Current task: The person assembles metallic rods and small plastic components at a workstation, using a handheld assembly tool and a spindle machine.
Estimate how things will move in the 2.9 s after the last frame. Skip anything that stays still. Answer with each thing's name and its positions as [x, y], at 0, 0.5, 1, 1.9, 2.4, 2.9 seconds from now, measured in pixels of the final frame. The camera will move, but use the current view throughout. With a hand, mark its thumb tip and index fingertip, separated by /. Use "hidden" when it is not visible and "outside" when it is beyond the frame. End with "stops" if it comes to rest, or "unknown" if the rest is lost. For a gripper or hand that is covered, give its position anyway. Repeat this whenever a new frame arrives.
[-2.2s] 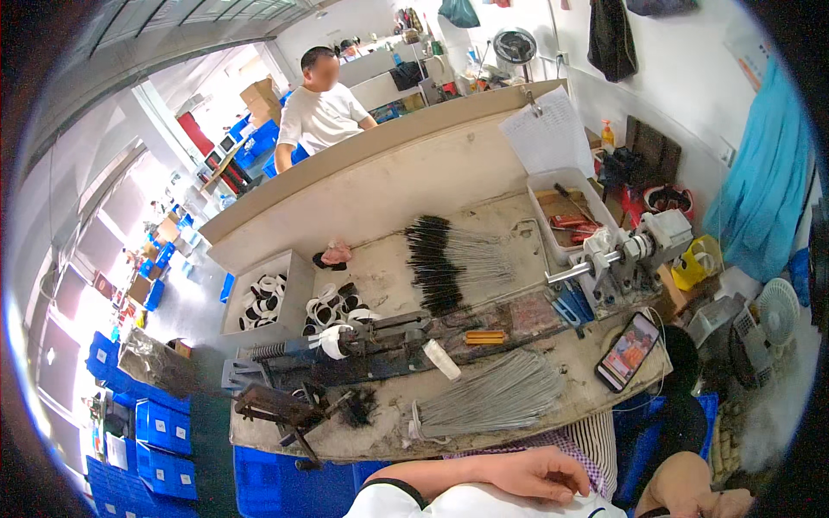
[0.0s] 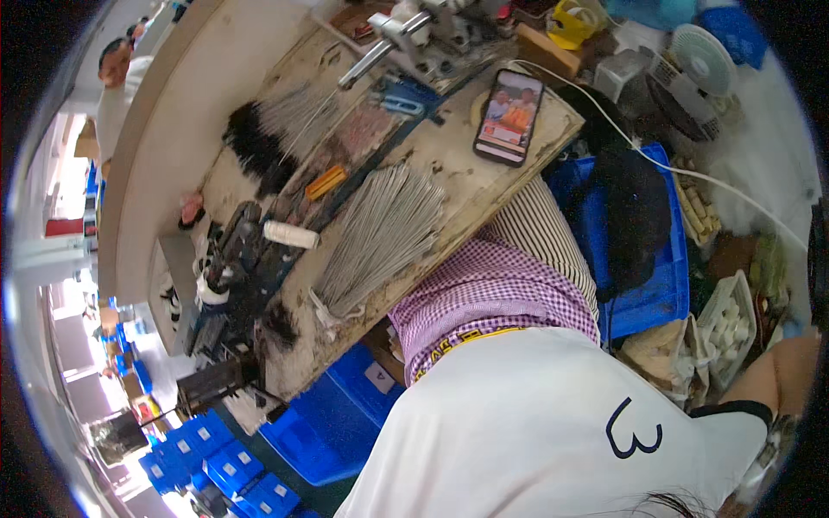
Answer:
left hand: [355, 8]/outside [334, 496]/[389, 449] [363, 481]/[414, 465] [488, 340]/[515, 305] [496, 337]/[522, 306] [496, 318]/[519, 293]

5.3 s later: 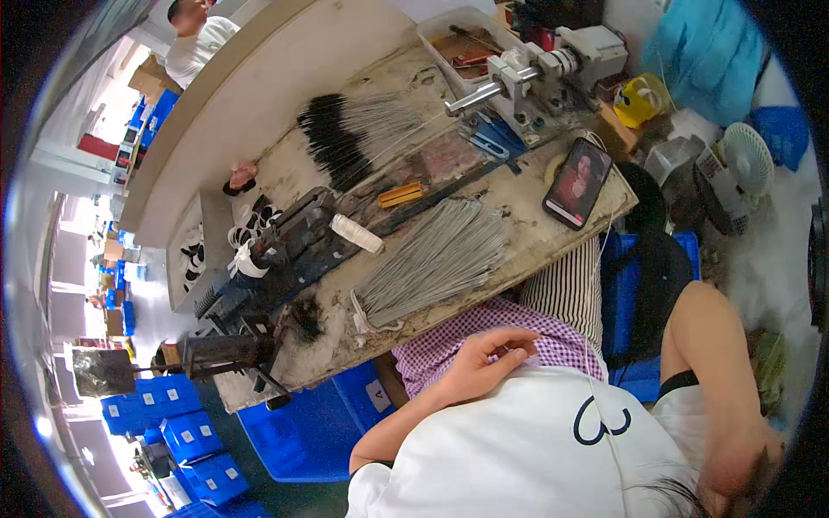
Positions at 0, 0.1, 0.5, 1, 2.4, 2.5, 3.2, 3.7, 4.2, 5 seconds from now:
white wrapped lever handle: [356, 233] [356, 233] [356, 233] [313, 225] [283, 254] stops
flat metal blade: hidden hidden [446, 223] hidden hidden hidden [496, 189] hidden hidden hidden
twisted wire brush: [402, 141] [402, 141] [402, 141] [404, 148] [364, 97] [364, 98] hidden hidden hidden hidden
thin folded metal wire: hidden hidden hidden hidden hidden hidden hidden [464, 208] [447, 126] [367, 166]
left hand: [520, 353]/[533, 335] [505, 348]/[517, 330] [373, 275]/[357, 258] [316, 205]/[333, 212] [459, 341]/[462, 308] [459, 342]/[461, 309] [431, 301]/[395, 274] [430, 302]/[391, 275] [435, 216]/[411, 184] [345, 172]/[364, 161]

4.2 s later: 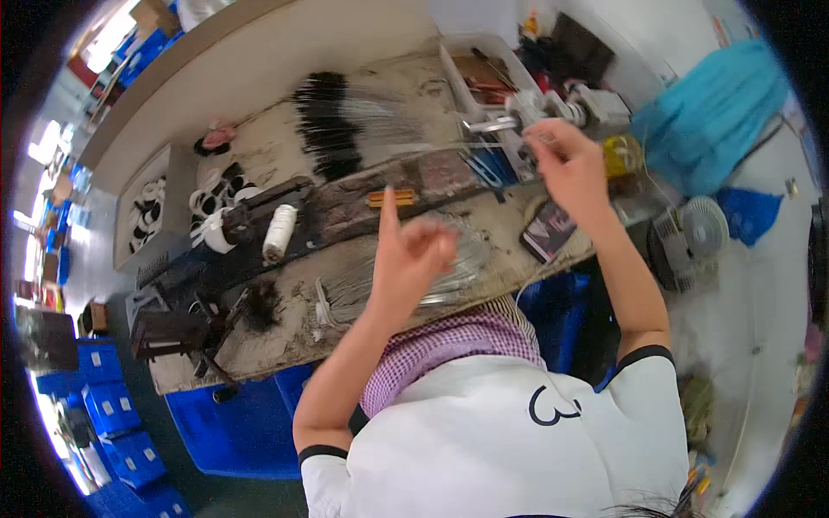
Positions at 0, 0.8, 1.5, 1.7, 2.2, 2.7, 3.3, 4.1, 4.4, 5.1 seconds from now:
orange bristle holder: [392, 198] [392, 198] [392, 198] [392, 198] [392, 198] [392, 198] [380, 205] [415, 123] [370, 148] [329, 176]
white wrapped lever handle: [278, 233] [278, 233] [333, 235] [336, 223] [318, 237] stops
flat metal blade: hidden hidden [349, 180] [341, 199] [412, 203] [423, 184] [421, 194] [442, 112] [408, 131] [399, 100]
black crank handle with knob: [224, 394] [224, 394] [224, 394] [224, 394] [221, 411] [232, 391] [224, 395] stops
thin folded metal wire: [466, 146] [368, 163] [389, 167] stops
left hand: [440, 230]/[415, 192] [352, 163]/[373, 157] [348, 234]/[329, 231] [347, 233]/[318, 232] [208, 397]/[193, 434] [233, 378]/[218, 391] [241, 318]/[255, 315] [415, 162]/[424, 169] [354, 181]/[369, 186] [357, 193]/[360, 177]
right hand: [537, 141]/[535, 132] [401, 164]/[386, 157] [344, 186]/[339, 183] [348, 178]/[327, 175] [427, 204]/[392, 171] [421, 191]/[406, 181] [418, 201]/[409, 189] [436, 122]/[434, 120] [394, 136]/[396, 130] [393, 119]/[388, 117]

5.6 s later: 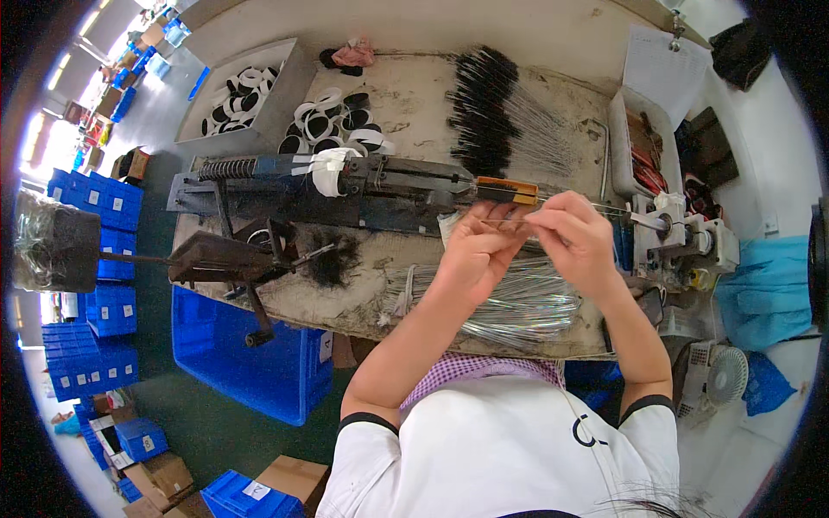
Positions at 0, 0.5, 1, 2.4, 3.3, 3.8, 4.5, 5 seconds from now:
orange bristle holder: [506, 190] [506, 191] [504, 190] [506, 190] [506, 190] [524, 222] stops
flat metal blade: [521, 221] [534, 196] [536, 199] [518, 212] [555, 255] [567, 276] [629, 278] [681, 279]
black crank handle with knob: [258, 337] [258, 337] [258, 337] [258, 337] [258, 337] [258, 337] [236, 337] [233, 333]
thin folded metal wire: hidden hidden hidden hidden hidden hidden [540, 288] [647, 279]
left hand: [512, 235]/[508, 194] [512, 234]/[496, 177] [514, 233]/[496, 179] [517, 231]/[500, 178] [511, 230]/[506, 186] [522, 270]/[496, 228] [237, 314]/[198, 348] [236, 315]/[224, 316]
right hand: [541, 223]/[540, 218] [559, 208]/[555, 200] [563, 210]/[560, 205] [537, 224]/[533, 221] [569, 233]/[567, 206] [555, 281]/[566, 267] [557, 311]/[559, 300] [690, 291]/[690, 279]

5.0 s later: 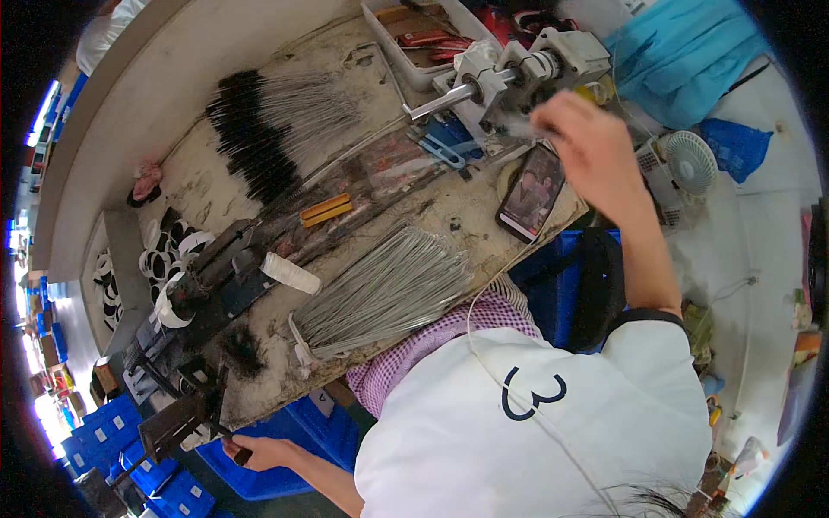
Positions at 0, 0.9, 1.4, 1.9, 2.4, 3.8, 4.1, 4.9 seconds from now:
orange bristle holder: [325, 210] [325, 210] [325, 210] [325, 210] [325, 210] [332, 206] [353, 236] [293, 173]
white wrapped lever handle: [291, 273] [223, 316] [226, 316] [226, 316] [215, 319] [266, 287] stops
flat metal blade: [528, 127] [309, 116] [316, 144] [325, 179] [279, 205] [361, 181] [389, 203] [319, 139]
thin folded metal wire: [486, 159] [215, 111] [308, 150] [306, 191] [333, 168] [316, 179] stops
left hand: [230, 443]/[227, 449] [192, 348]/[214, 339] [254, 203]/[265, 176] [263, 217]/[284, 196] [205, 317]/[225, 318] [225, 369]/[236, 359] [231, 369]/[241, 359] [291, 206]/[313, 203]
right hand: [552, 131]/[540, 118] [320, 133]/[312, 117] [381, 106]/[359, 112] [323, 189]/[306, 183] [277, 215]/[271, 210] [358, 190]/[355, 182] [382, 212]/[375, 201] [311, 143]/[323, 138]

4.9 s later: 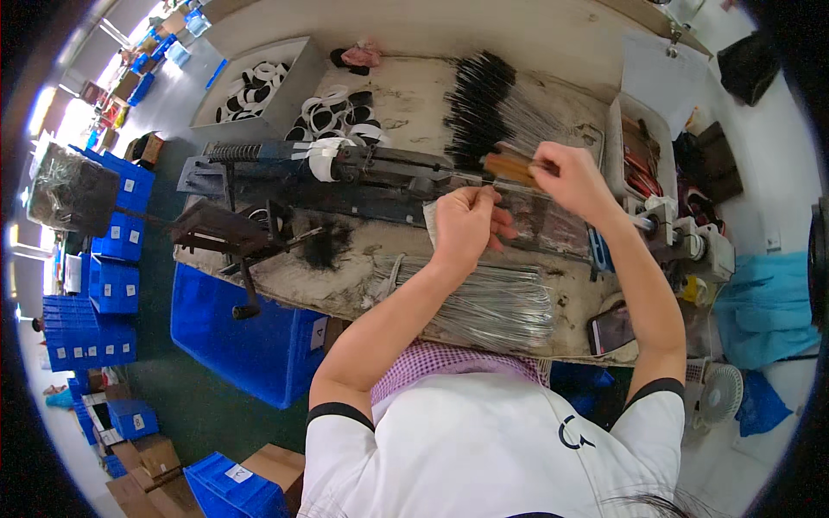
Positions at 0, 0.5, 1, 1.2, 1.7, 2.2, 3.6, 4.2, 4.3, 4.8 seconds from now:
orange bristle holder: [510, 168] [506, 185] [485, 181] stops
flat metal blade: [544, 166] [526, 156] [617, 160] [517, 201] [511, 185] [522, 188] [497, 206] [531, 209] [527, 215] [554, 262]
left hand: [491, 187]/[503, 200] [497, 190]/[504, 203] [496, 212]/[491, 183] [500, 219]/[491, 181] [501, 222]/[483, 171] [499, 222]/[480, 169] [501, 221]/[480, 170] [500, 216]/[483, 171] [499, 218]/[482, 170] [492, 216]/[484, 171]
right hand: [538, 163]/[547, 167] [527, 178]/[527, 180] [616, 170]/[611, 164] [541, 206]/[538, 199] [537, 198]/[533, 188] [548, 198]/[545, 192] [525, 199]/[520, 199] [557, 201]/[540, 177] [555, 203]/[538, 184] [563, 244]/[557, 223]

